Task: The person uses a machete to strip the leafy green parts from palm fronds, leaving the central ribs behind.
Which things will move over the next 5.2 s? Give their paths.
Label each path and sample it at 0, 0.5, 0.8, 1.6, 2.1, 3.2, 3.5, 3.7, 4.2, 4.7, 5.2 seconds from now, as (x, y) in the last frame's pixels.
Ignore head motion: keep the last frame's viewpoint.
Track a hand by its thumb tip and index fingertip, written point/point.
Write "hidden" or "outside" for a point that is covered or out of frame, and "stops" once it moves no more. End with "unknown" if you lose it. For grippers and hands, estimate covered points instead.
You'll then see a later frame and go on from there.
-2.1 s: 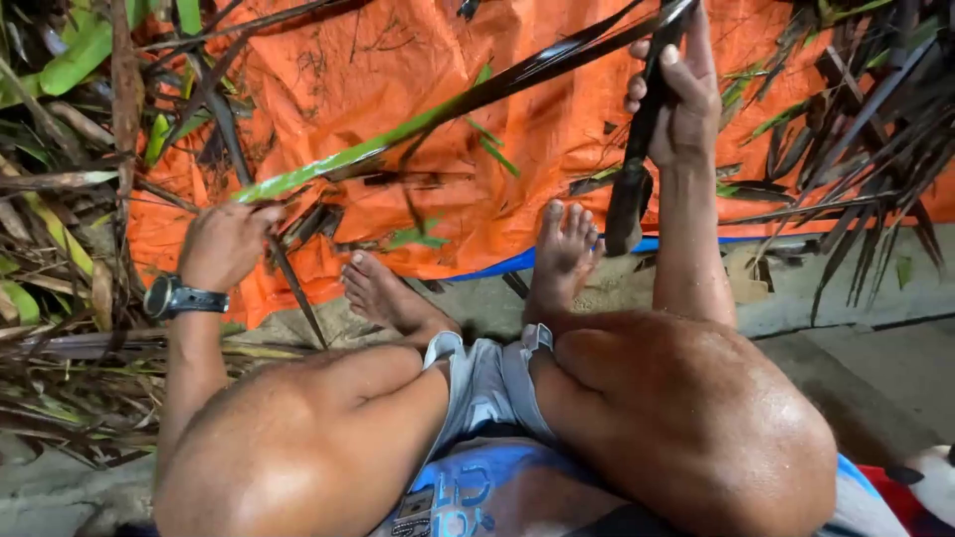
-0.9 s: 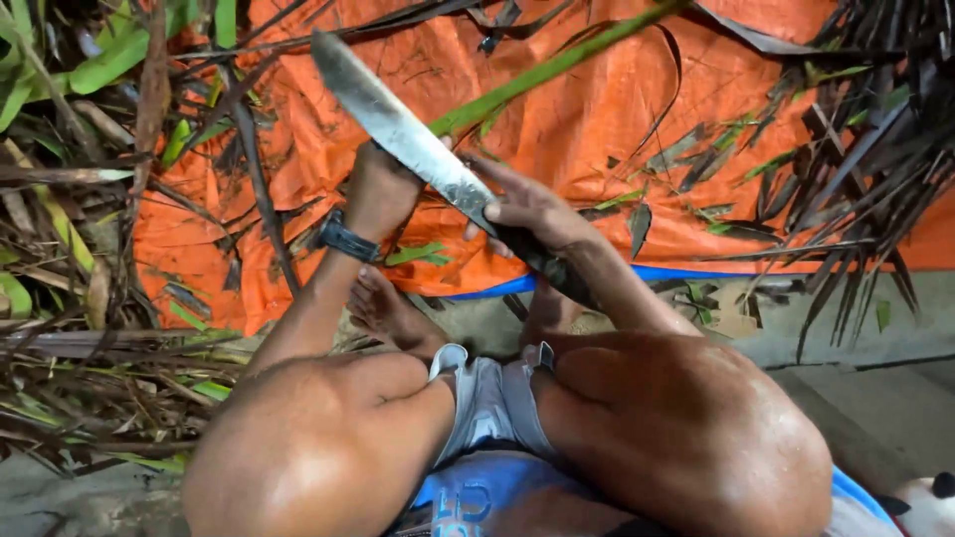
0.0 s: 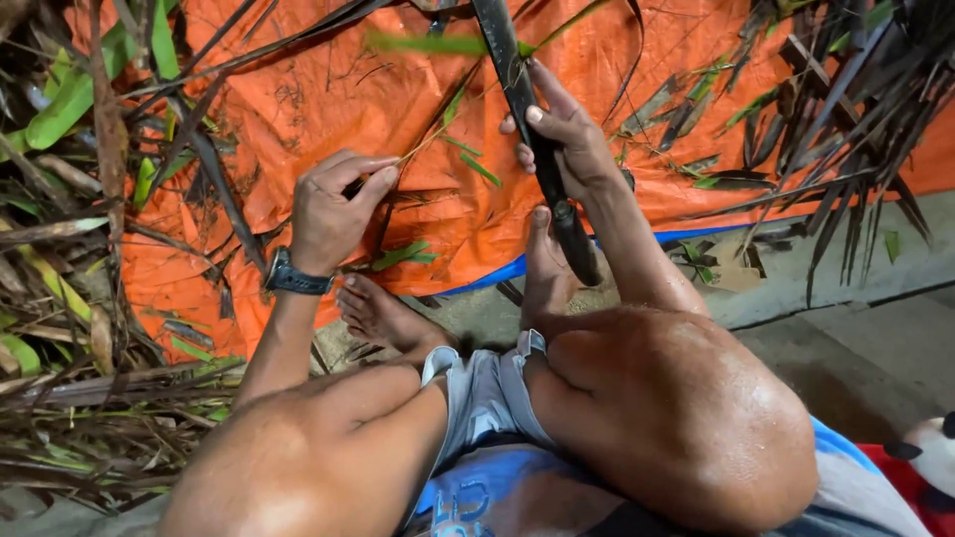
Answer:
machete with dark handle: (519, 97) (604, 72) (520, 110) (606, 76) (498, 96) (588, 83) (585, 82) (586, 81) (631, 75) (577, 102) (679, 55)
green palm leaflet with thin rib: (500, 78) (472, 113) (479, 129) (486, 91) (488, 183) (459, 137) (457, 136) (435, 147) (470, 127) (503, 108) (479, 117)
left hand: (393, 170)/(396, 164) (327, 203)/(333, 197) (358, 187)/(366, 183) (336, 177)/(340, 167) (361, 195)/(373, 191) (308, 216)/(314, 209) (295, 224)/(305, 224) (249, 241)/(276, 236) (289, 261)/(293, 243) (412, 175)/(413, 176) (260, 175)/(264, 177)
right hand: (527, 115)/(521, 60) (598, 73)/(605, 18) (524, 138)/(519, 74) (602, 83)/(618, 19) (523, 143)/(517, 79) (590, 110)/(595, 42) (594, 102)/(594, 41) (583, 100)/(596, 32) (634, 72)/(647, 17) (572, 111)/(585, 52) (685, 56)/(716, 2)

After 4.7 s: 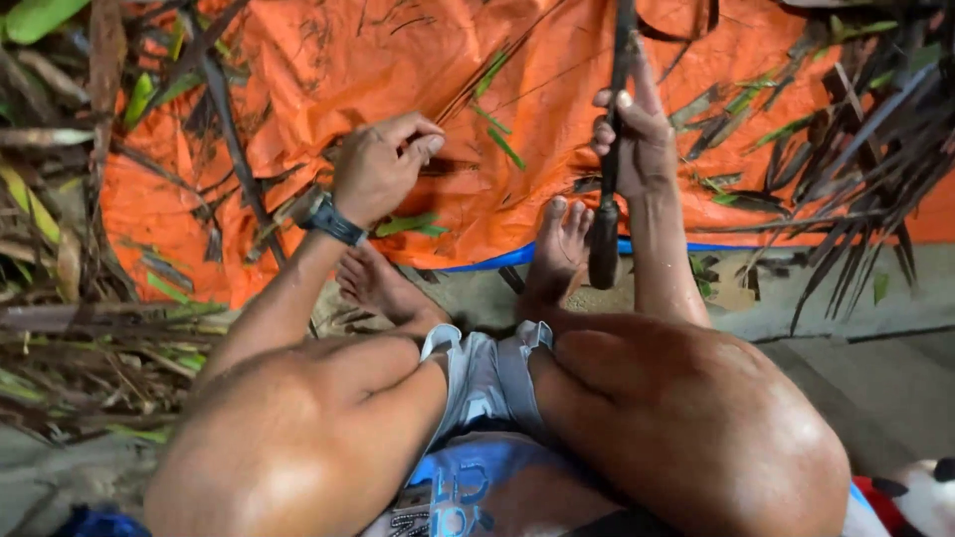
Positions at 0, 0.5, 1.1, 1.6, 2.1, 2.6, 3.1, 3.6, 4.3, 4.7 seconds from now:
machete with dark handle: (619, 90) (728, 60) (470, 121) (471, 112) (533, 92) (493, 111) (466, 121) (528, 96) (613, 72) (647, 71)
green palm leaflet with thin rib: (545, 82) (520, 86) (486, 93) (487, 99) (510, 77) (504, 84) (505, 90) (511, 75) (533, 65) (527, 68)
left hand: (438, 136)/(438, 137) (275, 107)/(277, 110) (435, 117)/(444, 121) (440, 124)/(451, 132) (434, 122)/(448, 134) (449, 120)/(458, 120) (435, 126)/(444, 157) (450, 119)/(452, 119) (419, 120)/(423, 120) (368, 118)/(370, 114)
right hand: (614, 98)/(636, 38) (735, 62)/(776, 12) (489, 156)/(475, 88) (497, 152)/(481, 88) (544, 124)/(541, 43) (517, 145)/(491, 72) (505, 163)/(474, 100) (544, 132)/(528, 55) (615, 94)/(624, 18) (649, 79)/(661, 7)

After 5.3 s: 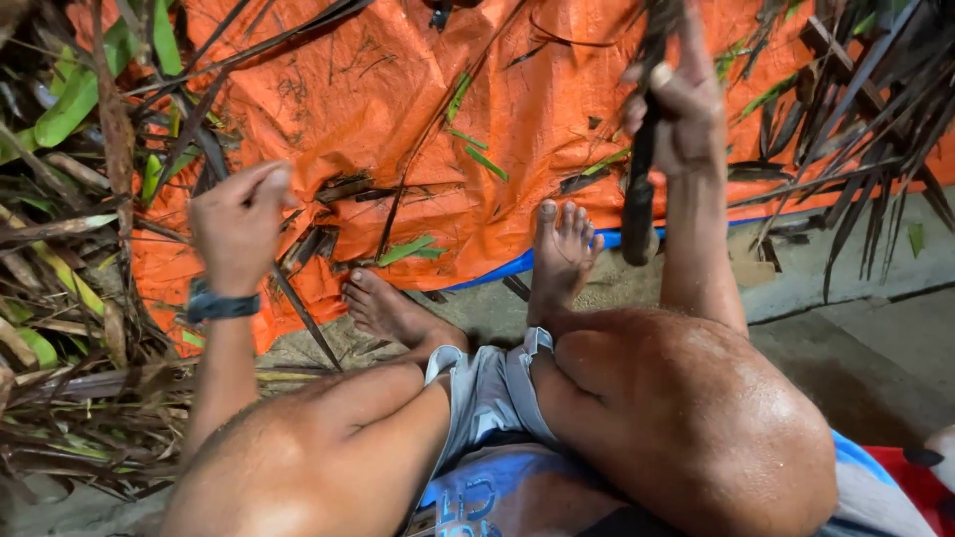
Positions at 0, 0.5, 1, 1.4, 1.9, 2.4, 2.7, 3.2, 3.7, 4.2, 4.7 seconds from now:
machete with dark handle: (652, 75) (445, 132) (472, 116) (515, 117) (564, 67) (491, 134) (462, 148) (464, 161) (501, 116) (489, 139) (512, 129)
green palm leaflet with thin rib: (477, 102) (469, 104) (480, 105) (475, 86) (484, 102) (396, 61) (505, 117) (510, 119) (482, 116) (453, 113) (480, 122)
left hand: (281, 171)/(283, 162) (405, 157)/(418, 156) (418, 186)/(433, 182) (399, 166)/(411, 157) (384, 205)/(393, 207) (304, 134)/(312, 124) (413, 182)/(425, 170) (452, 180)/(446, 193) (415, 171)/(426, 180) (404, 182)/(426, 187) (398, 193)/(420, 203)
right hand: (647, 67)/outside (510, 159)/(502, 83) (504, 164)/(486, 97) (524, 147)/(517, 89) (565, 92)/(573, 3) (512, 164)/(497, 124) (476, 172)/(458, 140) (479, 179)/(463, 151) (500, 183)/(479, 114) (497, 160)/(486, 101) (522, 152)/(518, 98)

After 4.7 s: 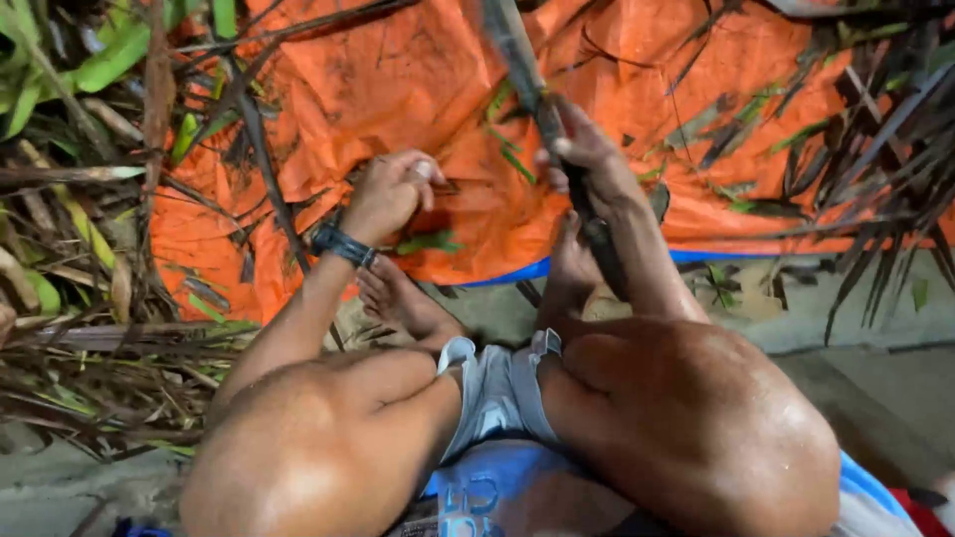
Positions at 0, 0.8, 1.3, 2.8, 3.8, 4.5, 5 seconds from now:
machete with dark handle: (545, 119) (530, 125) (485, 152) (482, 146) (520, 123) (524, 121) (518, 142)
green palm leaflet with thin rib: (515, 107) (509, 123) (502, 114) (534, 102) (520, 98) (525, 62) hidden
left hand: (423, 167)/(444, 180) (467, 158)/(474, 157) (467, 157)/(467, 168) (464, 155)/(475, 154) (446, 169)/(457, 158) (432, 160)/(444, 186) (427, 178)/(430, 190)
right hand: (552, 143)/(554, 90) (541, 154)/(529, 109) (504, 179)/(486, 134) (518, 183)/(498, 124) (531, 147)/(520, 101) (535, 148)/(526, 101) (509, 156)/(504, 110)

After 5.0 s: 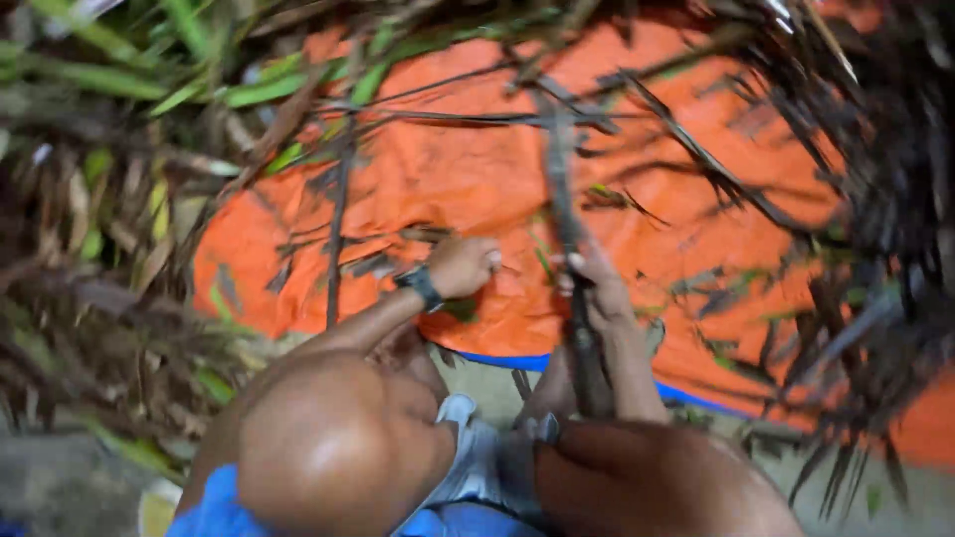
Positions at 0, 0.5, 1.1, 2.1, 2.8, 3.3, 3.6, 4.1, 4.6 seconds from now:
machete with dark handle: (570, 254) (534, 283) (525, 280) (525, 280) (545, 270) (548, 266) (557, 264) (586, 261) (569, 259)
brownish palm leaflet: (589, 33) (589, 33) (589, 33) (589, 33) (589, 33) (589, 33) (589, 33) outside outside
left hand: (500, 255)/(496, 266) (487, 258)/(481, 261) (521, 290)/(523, 290) (433, 225)/(429, 223) (367, 257)/(367, 237) (379, 253)/(374, 245) (458, 161)/(447, 148) (570, 74)/(560, 57) (526, 142)/(514, 137)
right hand: (570, 259)/(574, 225) (530, 273)/(540, 239) (626, 278)/(634, 227) (589, 253)/(596, 245) (535, 271)/(550, 239) (549, 264)/(551, 231) (563, 262)/(569, 227) (595, 255)/(596, 240) (576, 261)/(573, 248)

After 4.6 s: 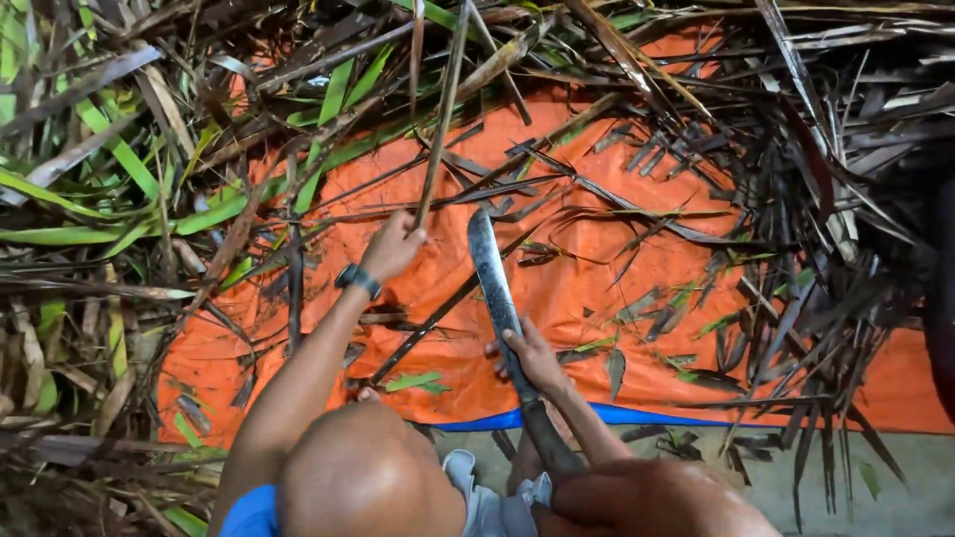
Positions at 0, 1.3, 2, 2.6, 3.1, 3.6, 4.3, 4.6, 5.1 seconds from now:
machete with dark handle: (507, 328) (464, 318) (462, 325) (463, 328) (469, 326) (518, 279) (500, 300) (463, 316) (556, 295)
brownish palm leaflet: (448, 97) (587, 218) (541, 234) (601, 206) (603, 192) (590, 192) (548, 253) (536, 262) (545, 270)
left hand: (431, 236)/(422, 233) (449, 312)/(460, 304) (451, 326)/(462, 324) (455, 334)/(473, 333) (462, 331)/(475, 327) (464, 314)/(475, 323) (460, 298)/(467, 306) (460, 319)/(477, 321) (469, 323)/(466, 341)
right hand: (503, 333)/(501, 320) (481, 321)/(473, 331) (485, 334)/(484, 348) (495, 341)/(476, 313) (498, 345)/(480, 307) (527, 299)/(523, 266) (511, 314)/(506, 280) (497, 339)/(484, 303) (552, 298)/(548, 258)

